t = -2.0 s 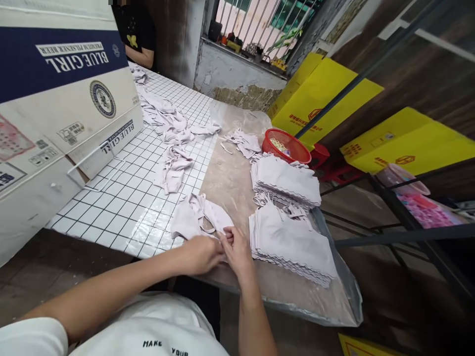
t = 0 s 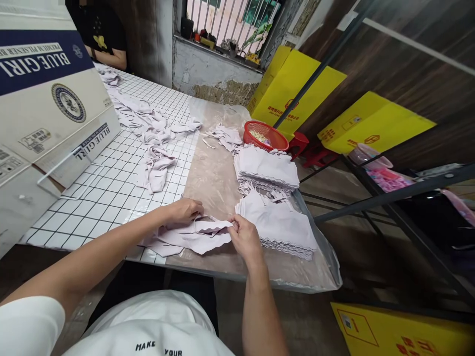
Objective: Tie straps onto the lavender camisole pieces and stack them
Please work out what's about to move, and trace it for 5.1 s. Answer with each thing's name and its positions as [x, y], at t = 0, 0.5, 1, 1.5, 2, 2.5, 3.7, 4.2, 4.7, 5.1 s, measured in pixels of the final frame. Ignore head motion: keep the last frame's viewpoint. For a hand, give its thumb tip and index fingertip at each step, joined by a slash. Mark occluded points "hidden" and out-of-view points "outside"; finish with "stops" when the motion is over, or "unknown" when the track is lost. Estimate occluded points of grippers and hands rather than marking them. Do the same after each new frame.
lavender camisole: [193, 236] [189, 227] [206, 226] [203, 223] [202, 184] [203, 186] [213, 204] [204, 208] [181, 229] [177, 232]
left hand: [198, 214]/[201, 219] [208, 236]/[216, 235] [194, 228]/[197, 227] [173, 211]/[172, 209] [147, 155]/[147, 157] [143, 132]/[139, 134] unknown
right hand: [231, 226]/[227, 227] [229, 225]/[224, 226] [235, 225]/[231, 225] [244, 224]/[237, 220] [265, 200]/[257, 196] [266, 168]/[270, 172] [234, 229]/[234, 235] [228, 237]/[232, 245] [219, 245]/[224, 253] [216, 245]/[225, 256]

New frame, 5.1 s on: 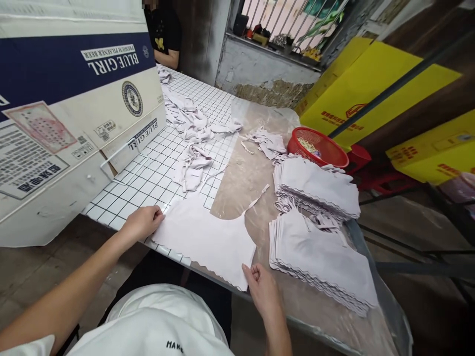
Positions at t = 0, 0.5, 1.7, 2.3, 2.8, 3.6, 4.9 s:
lavender camisole: [204, 238] [194, 228] [209, 226] [194, 240] [196, 233] [192, 236] [192, 235]
left hand: [162, 215]/[158, 221] [242, 235]/[235, 242] [178, 201]/[170, 203] [238, 239]/[245, 231] unknown
right hand: [244, 263]/[252, 279] [246, 242]/[240, 237] [260, 257]/[246, 249] [240, 203]/[243, 205] [242, 245]/[235, 233] [239, 224]/[242, 234] [248, 263]/[241, 269]

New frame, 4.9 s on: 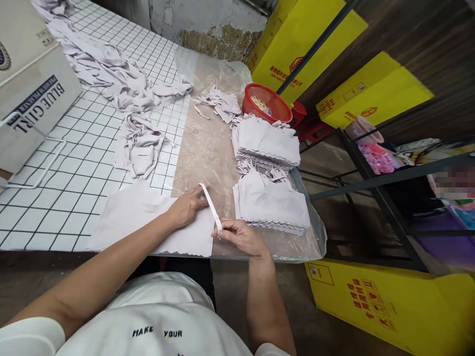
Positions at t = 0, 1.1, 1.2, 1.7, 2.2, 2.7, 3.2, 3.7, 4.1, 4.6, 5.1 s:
lavender camisole: [154, 222] [157, 224] [157, 224] [157, 225] [156, 224] [155, 223] [155, 224] [155, 224] [158, 224] [160, 221] [173, 222]
left hand: [202, 203]/[212, 205] [187, 214]/[188, 214] [188, 214]/[188, 215] [189, 215]/[186, 217] [189, 214]/[184, 216] [188, 214]/[184, 217] [188, 215]/[184, 217] [187, 214]/[183, 216] [188, 210]/[188, 202] [200, 239]/[208, 221] [171, 200]/[176, 198]
right hand: [215, 232]/[211, 238] [195, 207]/[195, 207] [194, 209]/[194, 210] [193, 212]/[192, 214] [195, 211]/[193, 213] [195, 212]/[192, 215] [194, 212]/[191, 215] [191, 211]/[189, 213] [196, 200]/[202, 195] [201, 173]/[200, 167] [190, 156]/[191, 159]

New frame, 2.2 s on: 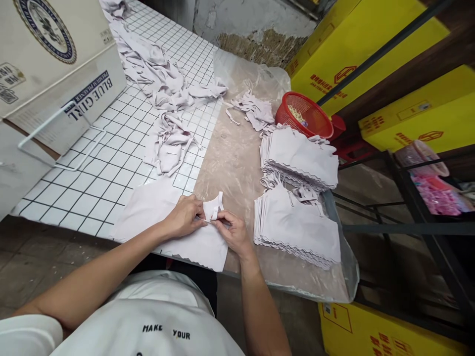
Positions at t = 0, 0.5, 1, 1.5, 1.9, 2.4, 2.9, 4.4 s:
lavender camisole: [172, 225] [172, 224] [172, 225] [172, 225] [175, 226] [176, 223] [189, 226] [178, 228]
left hand: [206, 221]/[201, 223] [205, 221]/[201, 223] [205, 222]/[200, 223] [204, 220]/[199, 222] [206, 217]/[207, 209] [212, 249]/[223, 232] [191, 204]/[196, 202] [177, 198]/[185, 186]
right hand: [213, 220]/[211, 221] [213, 220]/[210, 223] [212, 221]/[208, 224] [209, 219]/[207, 220] [217, 210]/[223, 204] [224, 180]/[225, 174] [216, 161]/[216, 164] [180, 159]/[180, 158]

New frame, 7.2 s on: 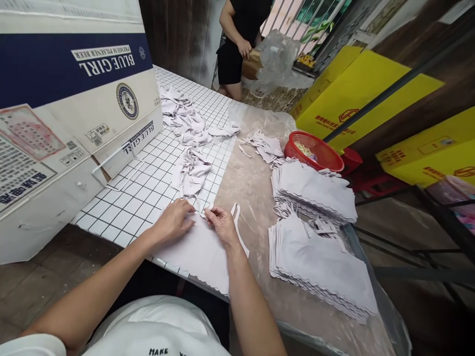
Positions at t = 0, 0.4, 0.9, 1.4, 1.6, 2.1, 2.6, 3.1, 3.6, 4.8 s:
lavender camisole: [199, 247] [198, 249] [198, 250] [198, 251] [197, 250] [197, 251] [196, 251] [192, 247] [243, 253] [325, 268]
left hand: [194, 219]/[195, 216] [189, 225]/[189, 221] [189, 225]/[186, 225] [190, 225]/[186, 228] [191, 224]/[186, 227] [191, 225]/[185, 227] [183, 219]/[180, 216] [155, 231]/[145, 237] [219, 206]/[207, 195] [287, 269]/[286, 261]
right hand: [203, 210]/[203, 213] [198, 214]/[198, 215] [194, 221]/[198, 223] [192, 224]/[195, 225] [191, 223]/[195, 223] [193, 224]/[197, 225] [200, 217]/[203, 219] [236, 282]/[239, 293] [330, 261]/[338, 264] [378, 298]/[380, 300]

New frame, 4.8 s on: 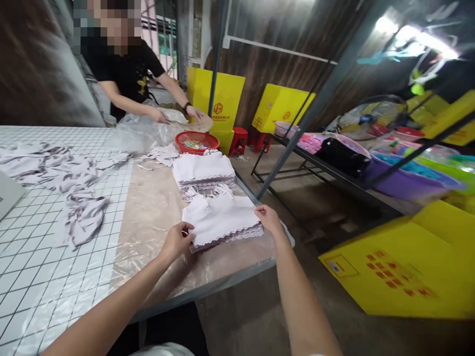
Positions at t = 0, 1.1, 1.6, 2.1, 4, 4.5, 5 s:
lavender camisole: [221, 217] hidden hidden hidden hidden [210, 215] [210, 215]
loose heap of lavender camisoles: [52, 168] [66, 170] [77, 168] [106, 184] [74, 225] [26, 244] [26, 244]
lavender camisole: hidden hidden hidden hidden hidden [121, 242] [148, 249]
left hand: [196, 236]/[195, 232] [78, 177]/[71, 174] [57, 162]/[55, 162] [136, 200]/[138, 197] unknown
right hand: [256, 212]/[256, 212] [113, 231]/[106, 220] unknown

